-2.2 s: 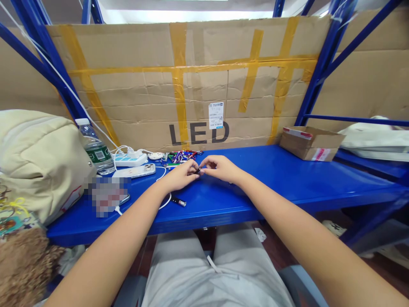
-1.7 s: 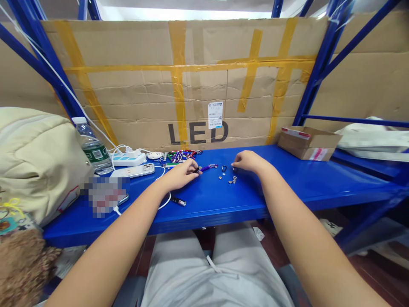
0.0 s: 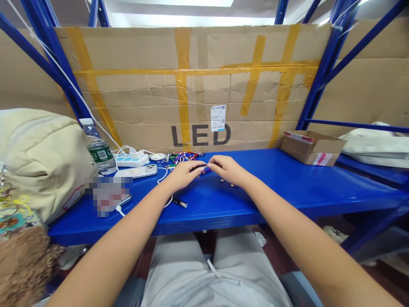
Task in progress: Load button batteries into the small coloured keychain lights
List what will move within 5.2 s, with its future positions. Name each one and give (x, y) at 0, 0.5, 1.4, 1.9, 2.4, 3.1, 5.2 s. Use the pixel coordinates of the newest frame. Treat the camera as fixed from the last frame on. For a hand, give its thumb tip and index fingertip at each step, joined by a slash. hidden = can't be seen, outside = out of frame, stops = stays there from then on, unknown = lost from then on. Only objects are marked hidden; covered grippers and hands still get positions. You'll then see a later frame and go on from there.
blue keychain light: (204, 170) (202, 170) (191, 162) (190, 161) (195, 170) (198, 173) hidden
left hand: (204, 168)/(208, 167) (204, 170)/(207, 170) (195, 163)/(197, 159) (196, 161)/(197, 159) (201, 168)/(195, 173) (202, 178)/(197, 178) (193, 168)/(194, 165)
right hand: (208, 165)/(210, 169) (209, 169)/(212, 175) (228, 162)/(232, 166) (223, 166)/(228, 171) (204, 172)/(207, 173) (204, 171)/(207, 169) unknown

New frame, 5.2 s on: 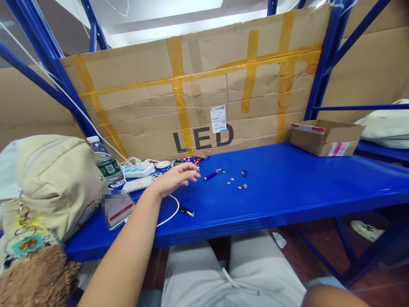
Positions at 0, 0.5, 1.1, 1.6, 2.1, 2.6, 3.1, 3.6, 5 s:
black keychain light: (187, 211) (190, 206) (203, 173) (204, 176) (206, 184) (206, 182) (206, 180) (205, 182) (208, 183)
left hand: (197, 175)/(198, 171) (192, 213)/(194, 207) (213, 176)/(209, 171) (209, 175)/(209, 174) (206, 182)/(211, 179) (208, 179)/(212, 177) (208, 179)/(212, 177) (208, 180)/(211, 180) (212, 181)/(216, 176)

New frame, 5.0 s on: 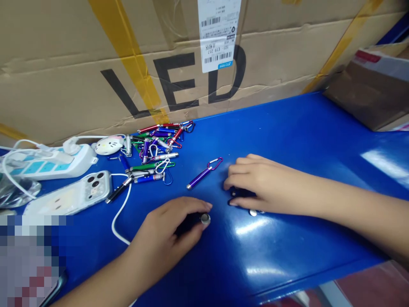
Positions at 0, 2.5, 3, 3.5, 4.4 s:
black keychain light: (194, 222) (200, 221) (202, 227) (203, 223) (201, 220)
left hand: (203, 219)/(211, 210) (207, 221)/(216, 214) (209, 226)/(218, 222) (208, 224)/(218, 217) (207, 224)/(218, 215)

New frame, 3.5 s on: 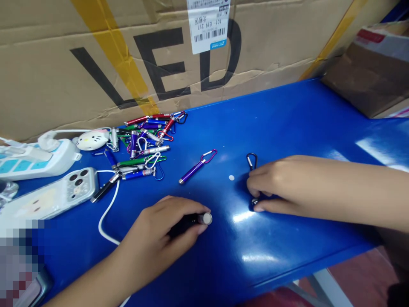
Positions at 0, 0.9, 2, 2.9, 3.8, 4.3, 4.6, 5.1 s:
black keychain light: (195, 220) (193, 217) (197, 221) (195, 221) (197, 216) (195, 221) (187, 220) (177, 204)
silver end cap: hidden hidden hidden (237, 189) (206, 212) (203, 219) (206, 214) (190, 195)
small pale disc: (231, 177) (231, 177) (215, 211) (210, 217) hidden hidden hidden hidden
left hand: (200, 220)/(210, 213) (199, 221)/(211, 211) (202, 224)/(212, 216) (201, 225)/(212, 216) (192, 222)/(204, 211) (192, 225)/(206, 213) (197, 221)/(212, 214) (188, 205)/(194, 197)

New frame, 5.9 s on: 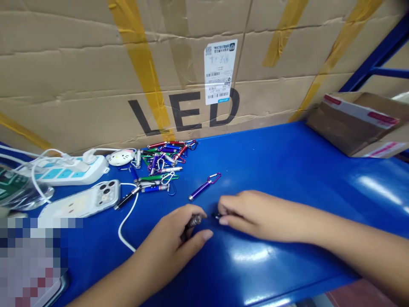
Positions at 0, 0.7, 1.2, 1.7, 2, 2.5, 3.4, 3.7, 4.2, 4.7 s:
black keychain light: (191, 223) (197, 236) (193, 233) (198, 235) (199, 233) (201, 228) (181, 194) (177, 190) (179, 189) (189, 173)
black carabiner clip: (218, 215) (214, 230) (211, 226) (211, 223) (208, 223) (208, 221) (187, 194) (185, 193) (187, 191) hidden
silver end cap: (197, 219) (203, 231) (200, 229) (204, 231) (204, 228) (205, 225) hidden hidden hidden hidden
pile of coloured keychain lights: (162, 159) (162, 159) (162, 159) (162, 159) (162, 159) (162, 159) (162, 159) (162, 159) (164, 157) (167, 154)
left hand: (205, 227)/(206, 223) (203, 234)/(204, 246) (203, 227)/(198, 242) (208, 235)/(203, 248) (209, 234)/(207, 246) (208, 230)/(211, 239) (178, 198)/(189, 188) (178, 195)/(178, 180) (185, 191)/(177, 171) (194, 177)/(189, 159)
right hand: (221, 218)/(226, 221) (212, 244)/(220, 234) (213, 231)/(222, 230) (213, 224)/(220, 223) (209, 223)/(218, 224) (213, 220)/(220, 221) (218, 239)/(201, 200) (218, 240)/(201, 199) (208, 227)/(191, 189) (194, 184)/(180, 159)

